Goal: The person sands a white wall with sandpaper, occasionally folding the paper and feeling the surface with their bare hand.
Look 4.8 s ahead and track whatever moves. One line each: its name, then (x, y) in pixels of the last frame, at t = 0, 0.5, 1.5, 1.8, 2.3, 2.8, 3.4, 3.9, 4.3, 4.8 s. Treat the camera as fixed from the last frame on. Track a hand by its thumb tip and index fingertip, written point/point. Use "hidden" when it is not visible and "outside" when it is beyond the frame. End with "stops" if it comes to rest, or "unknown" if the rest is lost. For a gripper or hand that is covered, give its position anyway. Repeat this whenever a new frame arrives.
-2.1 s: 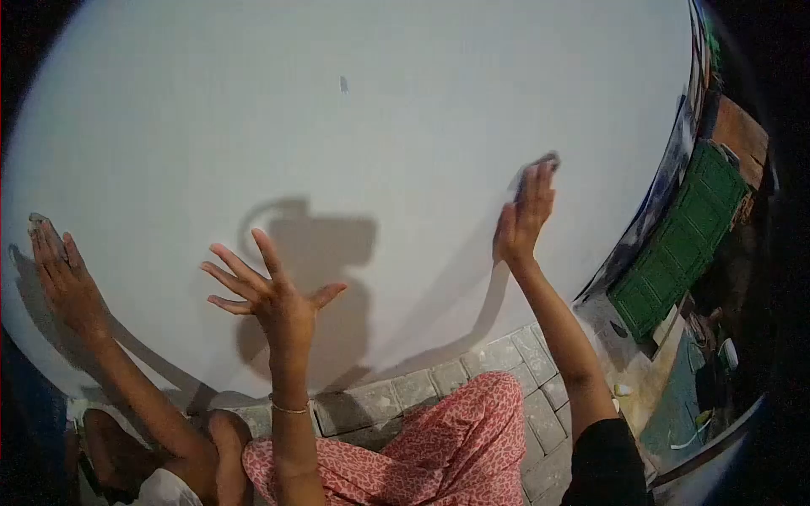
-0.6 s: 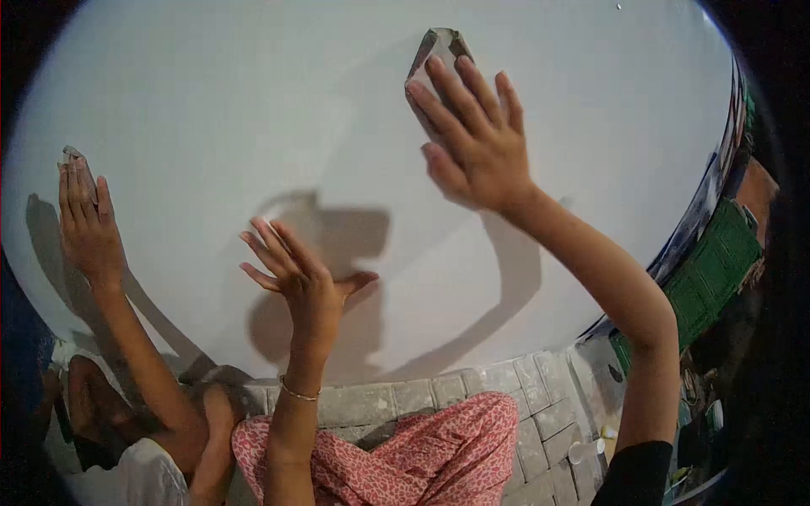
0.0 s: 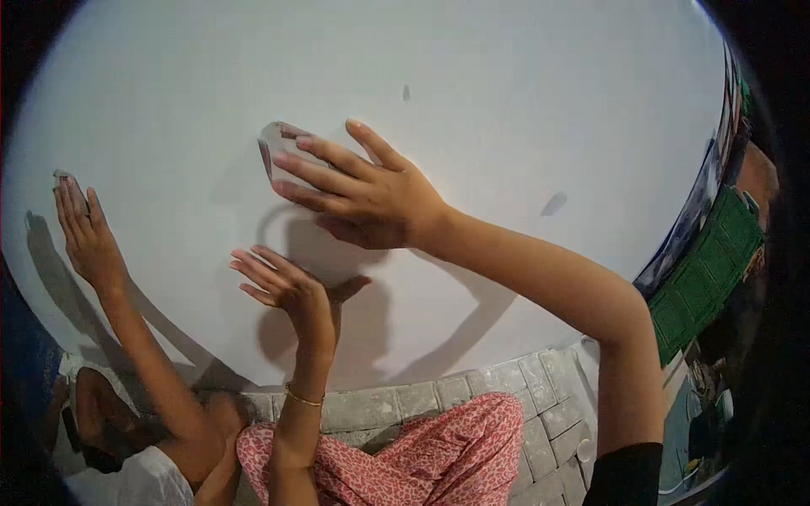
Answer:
folded grey-brown sandpaper: (291, 154) (581, 22) (411, 161) (407, 152) (476, 125) (472, 138) (427, 60) (379, 157) (366, 211) (304, 244)
left hand: (360, 273)/(252, 250) (373, 280)/(266, 238) (473, 222)/(455, 139) (430, 163)/(442, 107) (511, 134)/(479, 59) (505, 172)/(487, 115) (483, 98)/(489, 46) (417, 184)/(416, 129) (401, 227)/(353, 187) (338, 247)/(288, 218)
right hand: (321, 241)/(280, 207) (536, 9)/outside (422, 228)/(408, 188) (457, 259)/(460, 222) (476, 258)/(481, 223) (474, 255)/(482, 221) (471, 256)/(482, 222) (470, 319)/(502, 299) (458, 338)/(491, 323) unknown

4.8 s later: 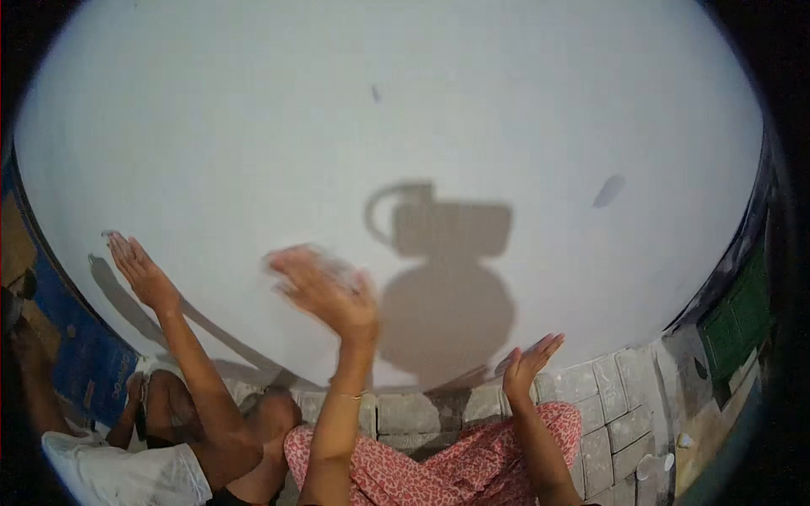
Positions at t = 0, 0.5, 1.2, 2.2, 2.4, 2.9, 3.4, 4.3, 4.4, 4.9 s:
folded grey-brown sandpaper: (319, 271) (338, 158) (440, 209) (411, 314) (443, 340) (468, 374) (483, 374) (480, 373) (485, 372) (491, 367)
left hand: (355, 270)/(299, 248) (429, 173)/(368, 123) (453, 252)/(458, 213) (381, 314)/(395, 308) (416, 326)/(432, 323) (457, 345)/(461, 344) (472, 359)/(474, 346) (462, 357)/(467, 331) (466, 357)/(467, 324) (478, 364)/(476, 328)

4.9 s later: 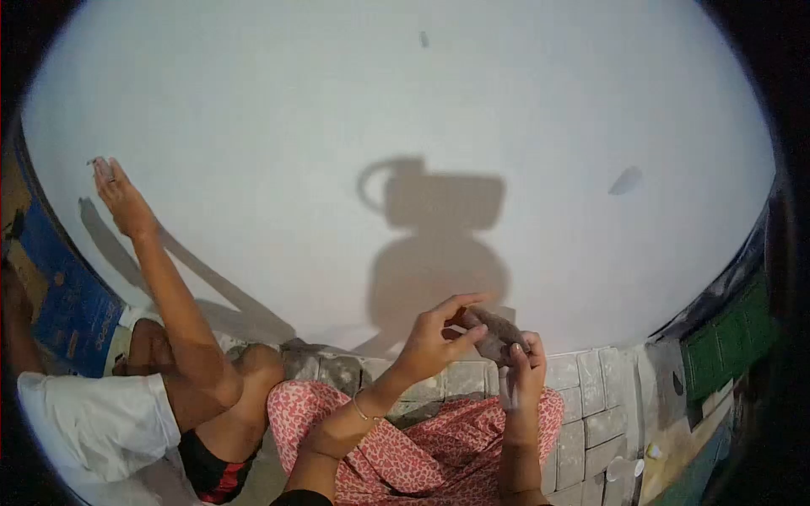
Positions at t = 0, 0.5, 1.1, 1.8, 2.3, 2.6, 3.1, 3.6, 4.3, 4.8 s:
folded grey-brown sandpaper: (495, 336) (504, 322) (494, 159) (393, 114) (471, 30) (461, 46) (466, 41) (481, 67) (496, 99) (507, 40)
left hand: (484, 331)/(486, 294) (489, 333)/(477, 286) (442, 270)/(399, 221) (443, 280)/(355, 231) (446, 282)/(361, 229) (446, 279)/(361, 229) (444, 278)/(361, 229) (444, 280)/(361, 228) (437, 291)/(383, 234) (432, 291)/(385, 236)
right hand: (512, 348)/(516, 340) (518, 334)/(525, 324) (474, 222)/(460, 181) (408, 187)/(368, 135) (443, 111)/(431, 44) (427, 133)/(421, 58) (408, 144)/(430, 60) unknown

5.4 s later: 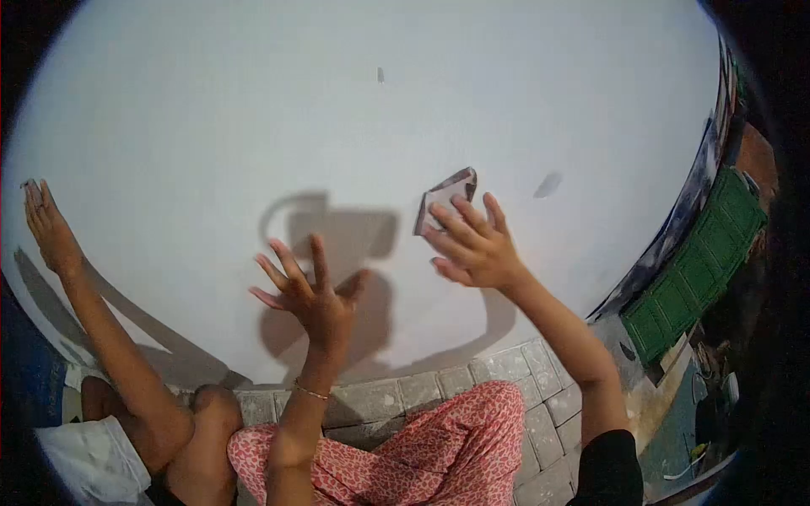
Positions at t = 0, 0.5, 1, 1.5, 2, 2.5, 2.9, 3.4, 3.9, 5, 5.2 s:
folded grey-brown sandpaper: (445, 205) (472, 98) (496, 2) (424, 155) (535, 171) (562, 189) (557, 188) (562, 190) (566, 184) stops
left hand: (374, 274)/(313, 233) (365, 286)/(298, 229) (366, 292)/(299, 232) (363, 290)/(281, 237) (357, 292)/(286, 244) (361, 293)/(289, 246) unknown
right hand: (445, 253)/(425, 230) (460, 166)/(445, 127) (437, 53)/(452, 7) (415, 221)/(402, 180) (509, 215)/(521, 179) (524, 225)/(545, 191) (520, 220)/(544, 185) (522, 211)/(550, 183) (518, 207)/(550, 179) stops

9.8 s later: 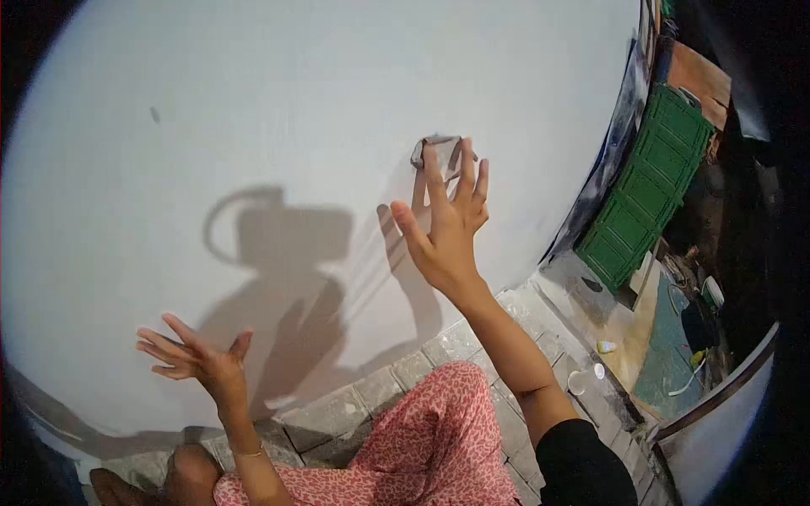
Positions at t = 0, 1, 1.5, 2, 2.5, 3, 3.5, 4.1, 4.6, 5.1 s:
folded grey-brown sandpaper: (443, 157) (441, 159) (457, 153) (458, 159) (433, 180) (441, 166) (430, 169) (399, 180) (502, 100) (321, 74)
right hand: (389, 209)/(428, 152) (386, 204)/(431, 153) (405, 192)/(453, 140) (406, 198)/(446, 148) (390, 224)/(420, 168) (397, 218)/(424, 159) (396, 209)/(423, 157) (368, 217)/(378, 170) (469, 122)/(501, 91) (297, 143)/(288, 76)

